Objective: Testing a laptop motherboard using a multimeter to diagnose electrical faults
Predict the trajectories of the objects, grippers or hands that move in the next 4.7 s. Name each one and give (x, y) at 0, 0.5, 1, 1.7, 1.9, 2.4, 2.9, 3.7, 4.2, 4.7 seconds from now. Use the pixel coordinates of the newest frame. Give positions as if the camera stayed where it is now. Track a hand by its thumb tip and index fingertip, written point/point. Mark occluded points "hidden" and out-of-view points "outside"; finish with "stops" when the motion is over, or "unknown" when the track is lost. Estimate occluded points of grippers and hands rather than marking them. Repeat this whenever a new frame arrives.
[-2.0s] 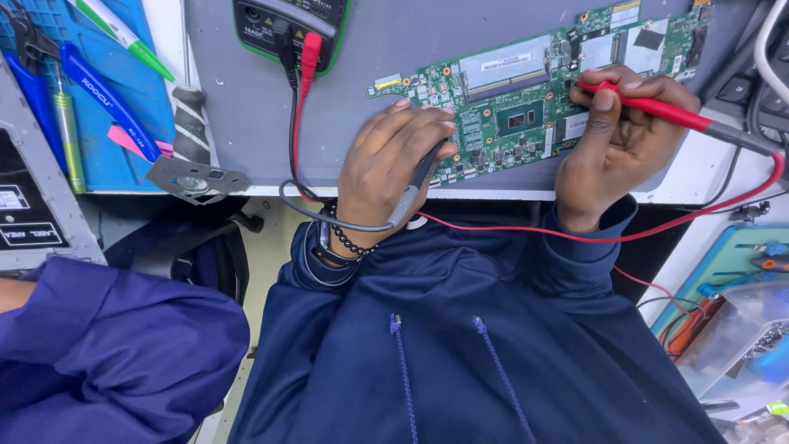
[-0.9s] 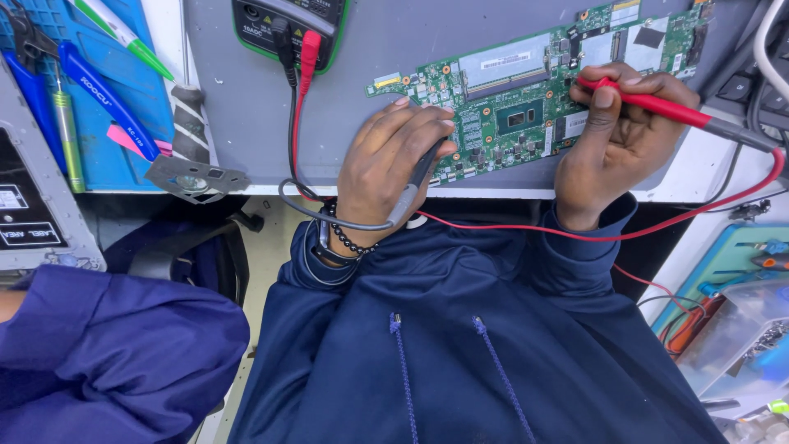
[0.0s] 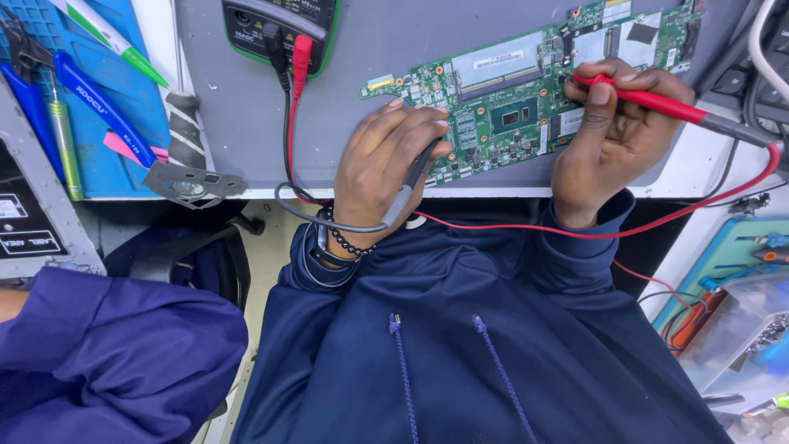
red multimeter probe: (668, 106) (665, 108) (665, 108) (667, 107) (666, 106) (668, 106) (700, 120) (721, 145) stops
black multimeter probe: (412, 179) (413, 177) (411, 178) (412, 177) (412, 177) (412, 177) (406, 175) (399, 177) (402, 171) (393, 148)
right hand: (612, 80)/(627, 86) (609, 79)/(624, 86) (609, 81)/(625, 89) (612, 80)/(625, 86) (611, 81)/(627, 86) (613, 80)/(626, 86) (645, 88)/(665, 93) (674, 106)/(691, 112) (679, 114)/(692, 122) (686, 115)/(694, 121)

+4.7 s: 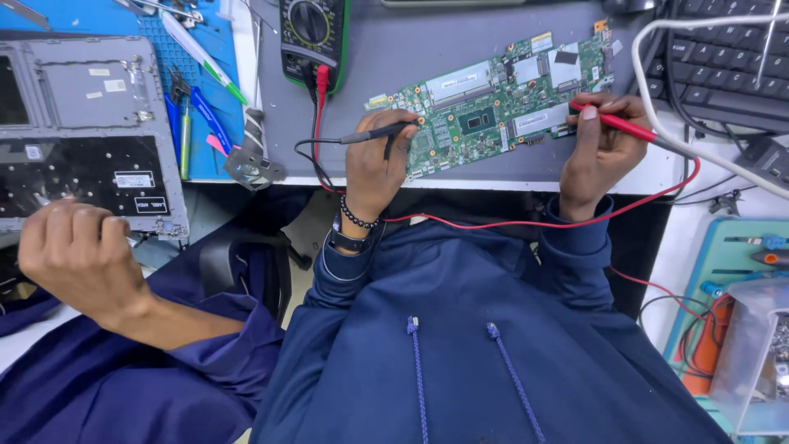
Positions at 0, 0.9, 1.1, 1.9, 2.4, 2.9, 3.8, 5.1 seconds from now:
red multimeter probe: (630, 128) (634, 145) (631, 150) (621, 162) (643, 136) (628, 140) (628, 139) (612, 147)
black multimeter probe: (375, 133) (375, 134) (372, 137) (363, 131) (346, 120) (354, 121) (355, 132) (353, 138)
green laptop motherboard: (494, 106) (494, 106) (494, 106) (489, 109) (485, 115) (484, 119) (483, 117) (483, 112)
left hand: (411, 129)/(413, 118) (416, 125)/(420, 117) (414, 126)/(415, 115) (411, 119)/(409, 110) (400, 113)/(399, 114) (395, 116)/(392, 112) (406, 119)/(392, 119) (402, 121)/(390, 120)
right hand: (594, 106)/(604, 111) (614, 112)/(627, 122) (619, 109)/(627, 120) (615, 116)/(610, 116) (655, 146)/(645, 100) (603, 117)/(603, 122) (607, 110)/(617, 124) (578, 117)/(590, 128)

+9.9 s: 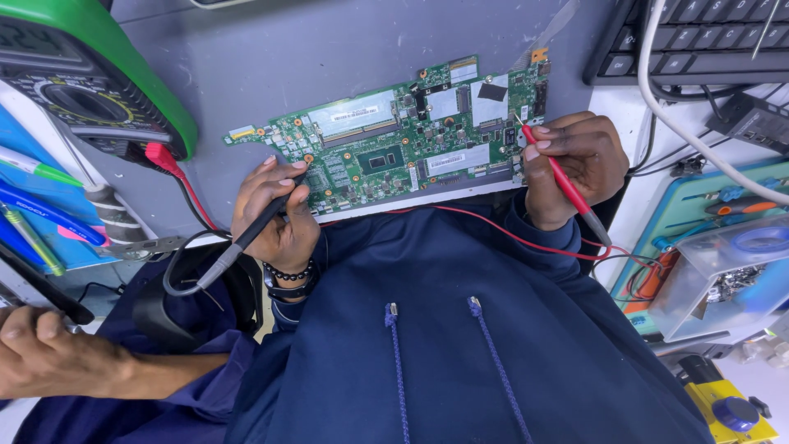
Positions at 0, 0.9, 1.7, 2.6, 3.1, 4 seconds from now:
red multimeter probe: (565, 181) (565, 180) (564, 182) (599, 216) (588, 411) (574, 427)
right hand: (524, 140)/(541, 150) (527, 138)/(542, 148) (526, 140)/(541, 148) (572, 189)/(580, 187) outside outside

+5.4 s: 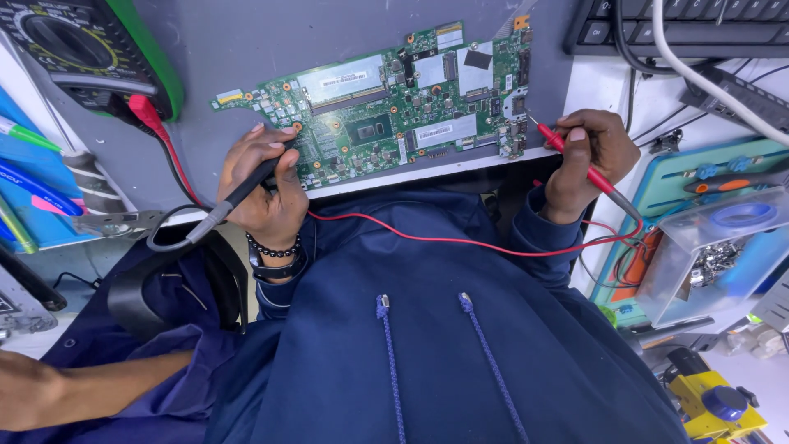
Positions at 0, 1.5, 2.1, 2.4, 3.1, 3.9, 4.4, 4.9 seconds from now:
right hand: (580, 123)/(567, 124) (588, 125)/(569, 127) (595, 125)/(574, 128) (597, 124)/(577, 126) (591, 125)/(570, 130) (587, 138)/(571, 142) (588, 136)/(572, 140) (595, 136)/(579, 141)

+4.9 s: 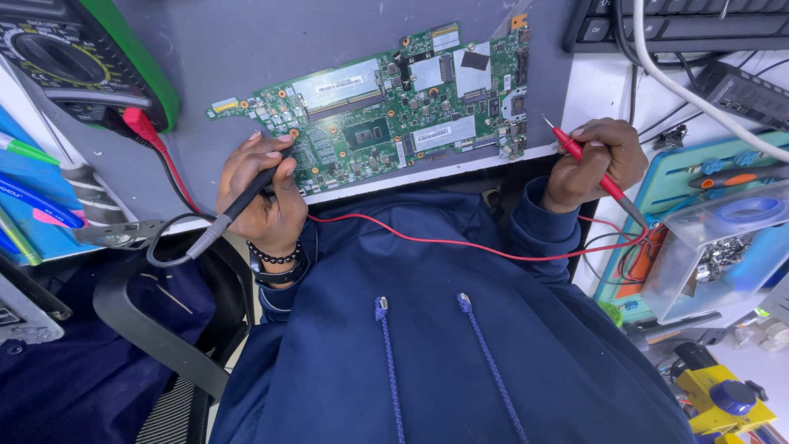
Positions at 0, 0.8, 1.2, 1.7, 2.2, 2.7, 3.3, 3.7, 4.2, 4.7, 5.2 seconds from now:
red multimeter probe: (599, 175) (596, 173) (599, 173) (598, 172) (599, 171) (598, 172) (603, 167) (628, 159) (618, 157) (590, 172) (612, 171)
right hand: (596, 135)/(580, 140) (603, 135)/(586, 138) (605, 134)/(588, 136) (603, 133)/(584, 136) (604, 133)/(586, 134) (603, 134)/(586, 136) (610, 138)/(597, 126) (631, 127)/(612, 124) (622, 121)/(604, 115) (605, 130)/(590, 128) (621, 141)/(632, 122)

